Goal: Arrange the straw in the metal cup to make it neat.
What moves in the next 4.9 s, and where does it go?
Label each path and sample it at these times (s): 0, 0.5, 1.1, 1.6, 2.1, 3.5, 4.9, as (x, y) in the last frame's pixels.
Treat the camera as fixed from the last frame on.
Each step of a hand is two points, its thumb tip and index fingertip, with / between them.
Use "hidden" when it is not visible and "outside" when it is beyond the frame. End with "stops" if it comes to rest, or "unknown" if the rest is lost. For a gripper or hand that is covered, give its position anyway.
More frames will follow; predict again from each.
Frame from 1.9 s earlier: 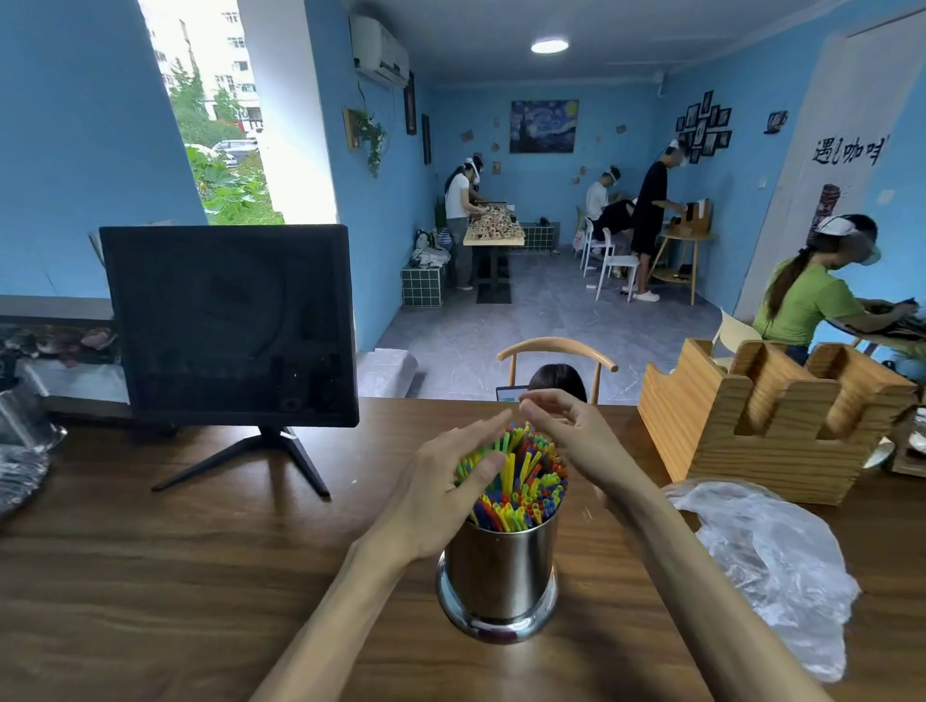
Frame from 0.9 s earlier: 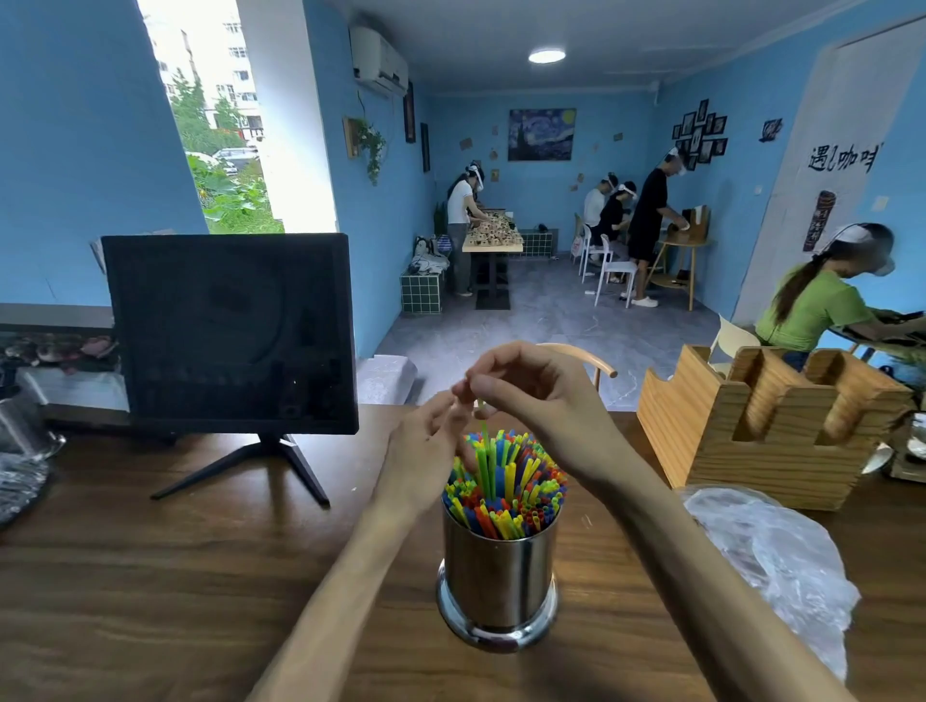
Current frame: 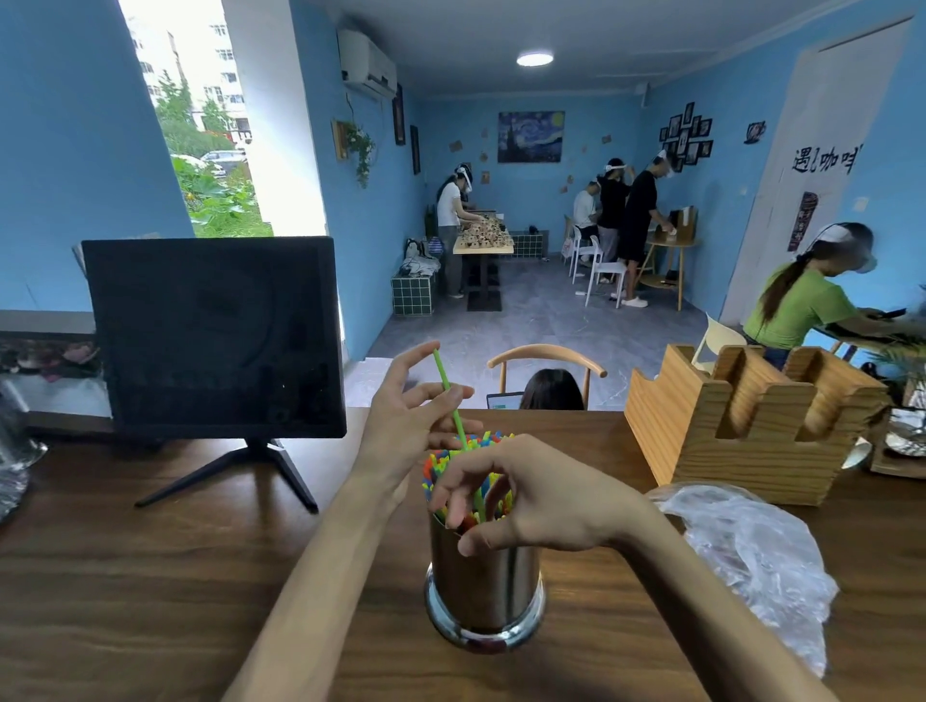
green straw: (451, 401) (522, 362) (483, 468) hidden hidden hidden hidden
yellow straw: hidden hidden hidden hidden (495, 416) (427, 381) hidden
left hand: (463, 388)/(441, 346) (459, 391)/(443, 417) (475, 436)/(481, 446) (470, 435)/(475, 443) (464, 419)/(472, 427) (430, 342)/(391, 294) (469, 388)/(486, 398)
right hand: (462, 542)/(441, 506) (557, 329)/(562, 296) (471, 418)/(472, 421) (497, 423)/(513, 450) (488, 362)/(500, 382) (513, 408)/(523, 419) (482, 348)/(484, 344)

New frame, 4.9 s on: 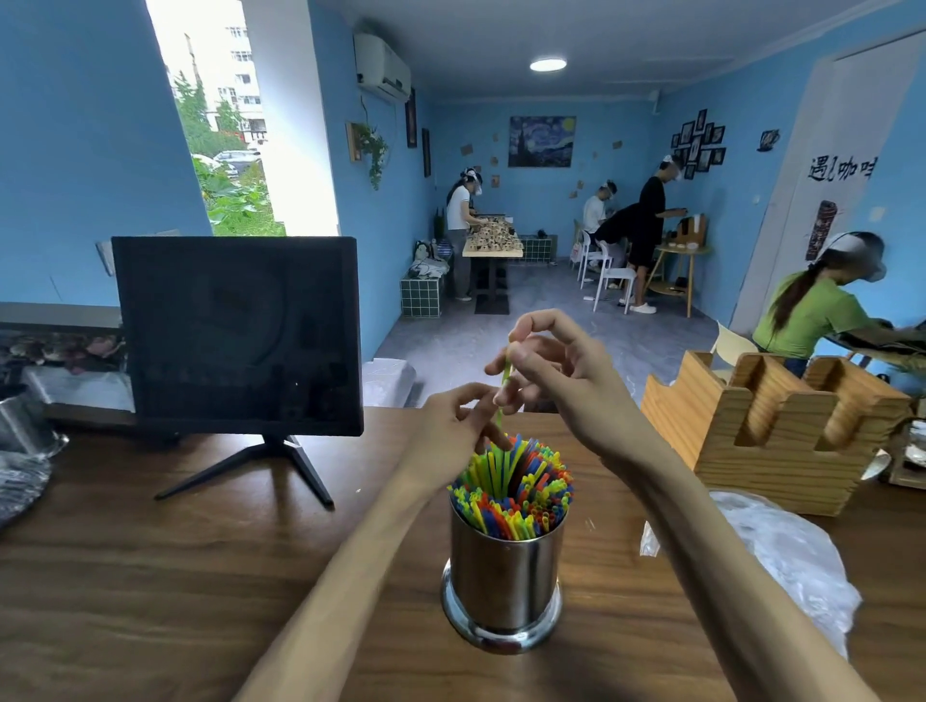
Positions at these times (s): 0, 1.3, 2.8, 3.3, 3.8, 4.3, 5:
left hand: (494, 389)/(510, 400) (505, 460)/(516, 453) (491, 415)/(478, 335) (501, 445)/(509, 458) (473, 420)/(479, 416) (498, 426)/(508, 426) (504, 444)/(503, 419)
right hand: (513, 349)/(515, 345) (520, 426)/(517, 441) (536, 416)/(533, 425) (489, 421)/(490, 431) (493, 419)/(495, 435) (512, 345)/(511, 352) (506, 385)/(489, 389)

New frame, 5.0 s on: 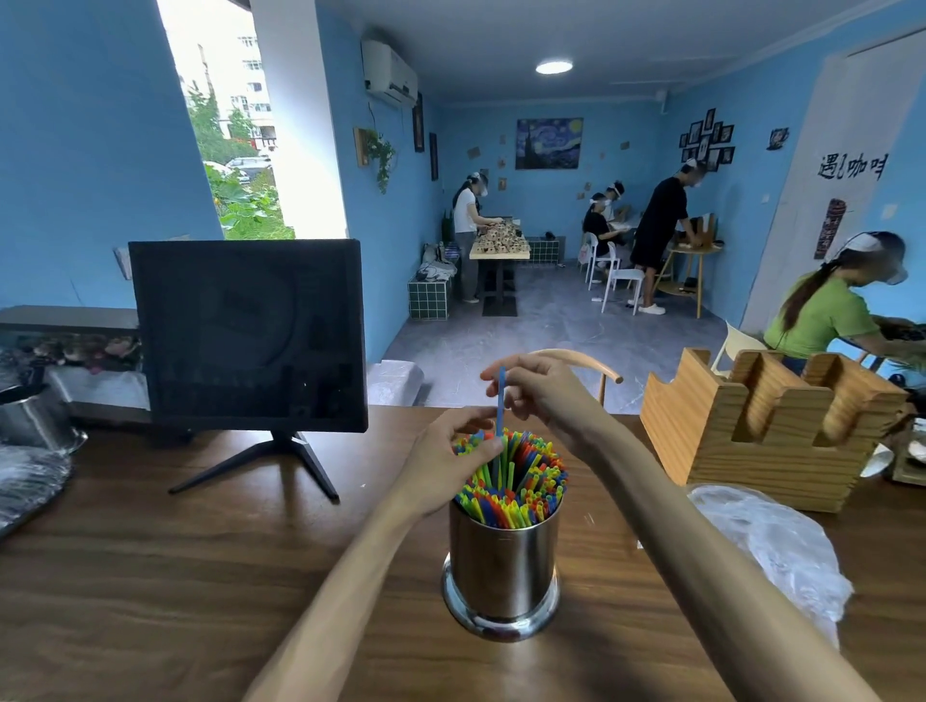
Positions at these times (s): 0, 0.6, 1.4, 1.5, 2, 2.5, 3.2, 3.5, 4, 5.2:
blue straw: (501, 405) (489, 390) hidden hidden hidden hidden hidden hidden hidden hidden
green straw: hidden hidden (499, 427) (500, 424) (502, 335) (435, 388) hidden hidden hidden hidden
green straw: hidden hidden hidden hidden hidden hidden hidden hidden (489, 385) (480, 414)
left hand: (500, 437)/(500, 413) (510, 410)/(467, 344) (493, 426)/(498, 432) (490, 423)/(497, 423) (463, 374)/(491, 412) (428, 363)/(418, 326) (492, 423)/(503, 415) (498, 452)/(509, 444) (461, 371)/(489, 398) (500, 430)/(489, 381)
right hand: (502, 379)/(485, 384) (496, 423)/(499, 441) (498, 384)/(501, 407) (505, 372)/(504, 393) (534, 304)/(528, 318) (491, 448)/(493, 444) (503, 420)/(503, 425) (491, 424)/(497, 430) (489, 364)/(497, 361) (500, 424)/(506, 435)

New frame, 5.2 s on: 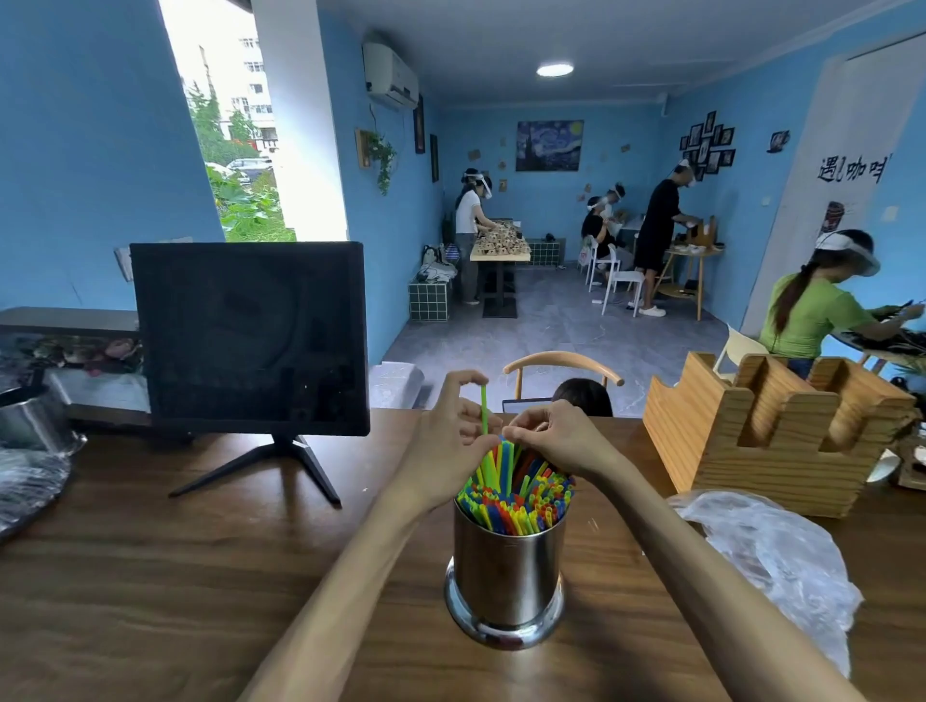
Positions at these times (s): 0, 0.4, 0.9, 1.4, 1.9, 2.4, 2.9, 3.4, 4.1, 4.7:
pair of yellow and blue straws: hidden (512, 441) (508, 400) (491, 363) (454, 385) (453, 383) (463, 376) (467, 377) (506, 392) (555, 340)
left hand: (506, 436)/(495, 386) (510, 454)/(503, 453) (504, 415)/(506, 394) (451, 382)/(453, 377) (429, 347)/(413, 333) (443, 336)/(417, 305) (452, 326)/(429, 295) (436, 330)/(445, 332) (509, 361)/(516, 339) (502, 391)/(492, 389)
right hand: (505, 429)/(511, 440) (504, 417)/(518, 430) (515, 366)/(509, 365) (569, 332)/(562, 324) (516, 456)/(508, 437) (482, 474)/(472, 421) (497, 463)/(484, 433) (497, 431)/(484, 413) (507, 343)/(513, 336) (550, 331)/(540, 343)

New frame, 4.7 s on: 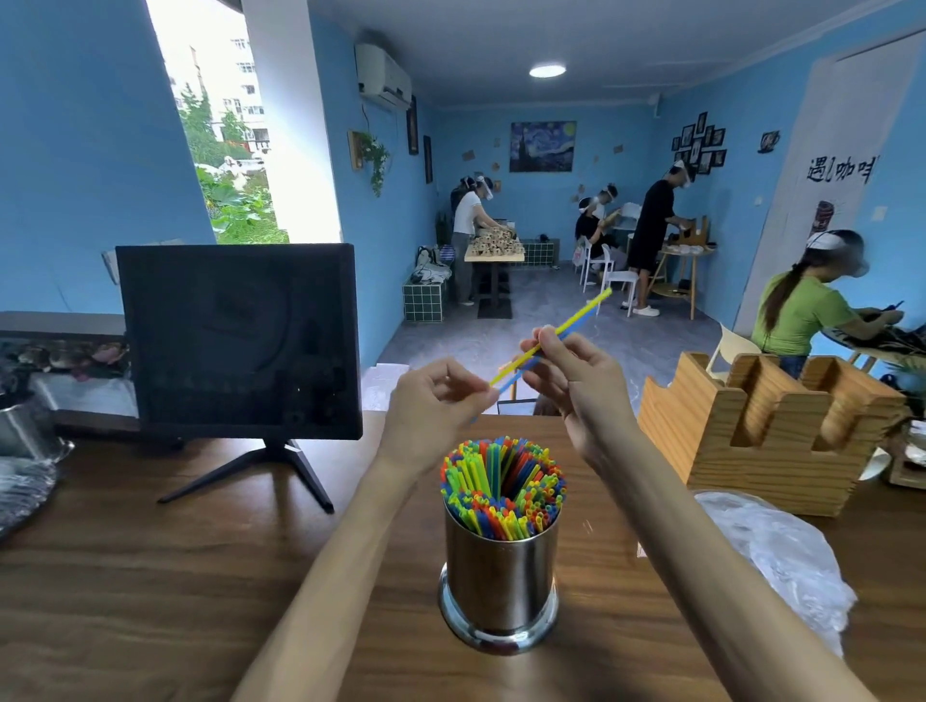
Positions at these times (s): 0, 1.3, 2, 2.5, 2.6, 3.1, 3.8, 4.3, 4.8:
yellow straw: hidden hidden (512, 447) (513, 368) (514, 350) (467, 388) hidden hidden hidden
yellow straw: hidden hidden hidden hidden hidden hidden (531, 445) (501, 413) (468, 379)
left hand: (494, 393)/(484, 391) (500, 445)/(508, 422) (496, 444)/(494, 420) (494, 418)/(508, 409) (484, 406)/(496, 401) (421, 360)/(423, 344) (520, 451)/(517, 451) (489, 376)/(502, 419) (469, 384)/(442, 314)
right hand: (541, 332)/(532, 344) (511, 422)/(511, 444) (513, 409)/(512, 424) (540, 307)/(527, 315) (555, 291)/(542, 296) (524, 386)/(515, 387) (530, 411)/(544, 432) (462, 384)/(470, 390) (478, 483)/(477, 475)

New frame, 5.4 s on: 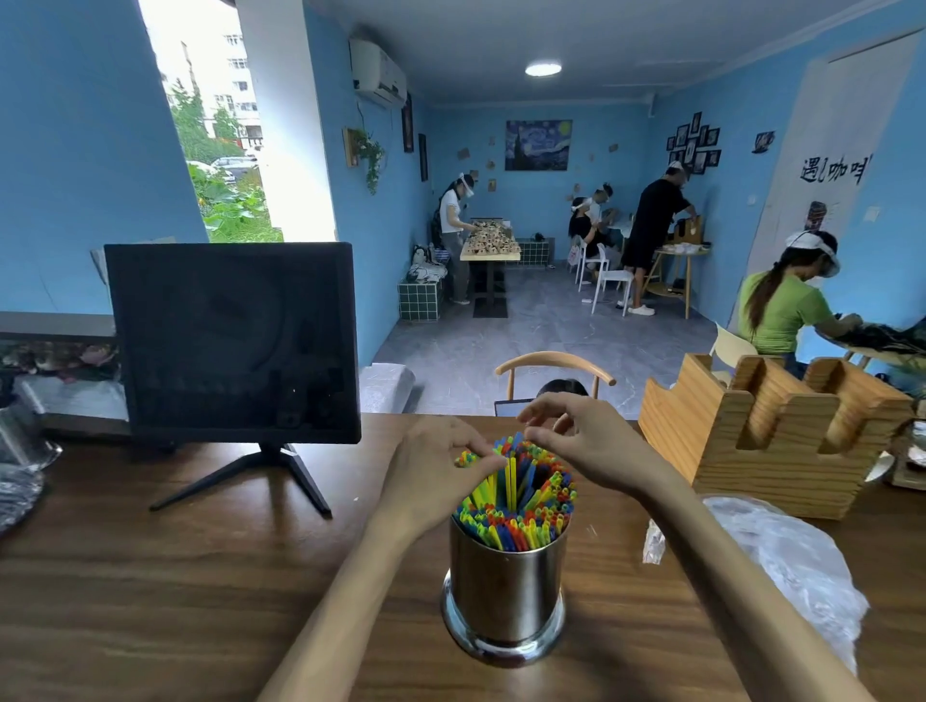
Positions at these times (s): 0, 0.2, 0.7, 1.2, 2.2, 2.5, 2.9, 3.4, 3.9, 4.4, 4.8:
pair of green and blue straws: hidden hidden hidden hidden (542, 411) (524, 406) (488, 385) (509, 381) (515, 408) (511, 439) hidden
left hand: (507, 453)/(496, 455) (502, 460)/(498, 454) (477, 450)/(484, 434) (472, 451)/(484, 444) (488, 453)/(491, 434) (494, 402)/(523, 445) (487, 398)/(503, 397) (511, 407)/(513, 394) (523, 438)/(518, 420) (515, 453)/(515, 440) (479, 452)/(488, 443)
right hand: (525, 428)/(521, 421) (533, 439)/(531, 432) (529, 434)/(532, 454) (524, 449)/(519, 460) (566, 356)/(558, 353) (542, 362)/(535, 346) (460, 498)/(447, 499) (512, 357)/(530, 295) (506, 371)/(513, 343) (508, 399)/(514, 382) (507, 428)/(506, 457)

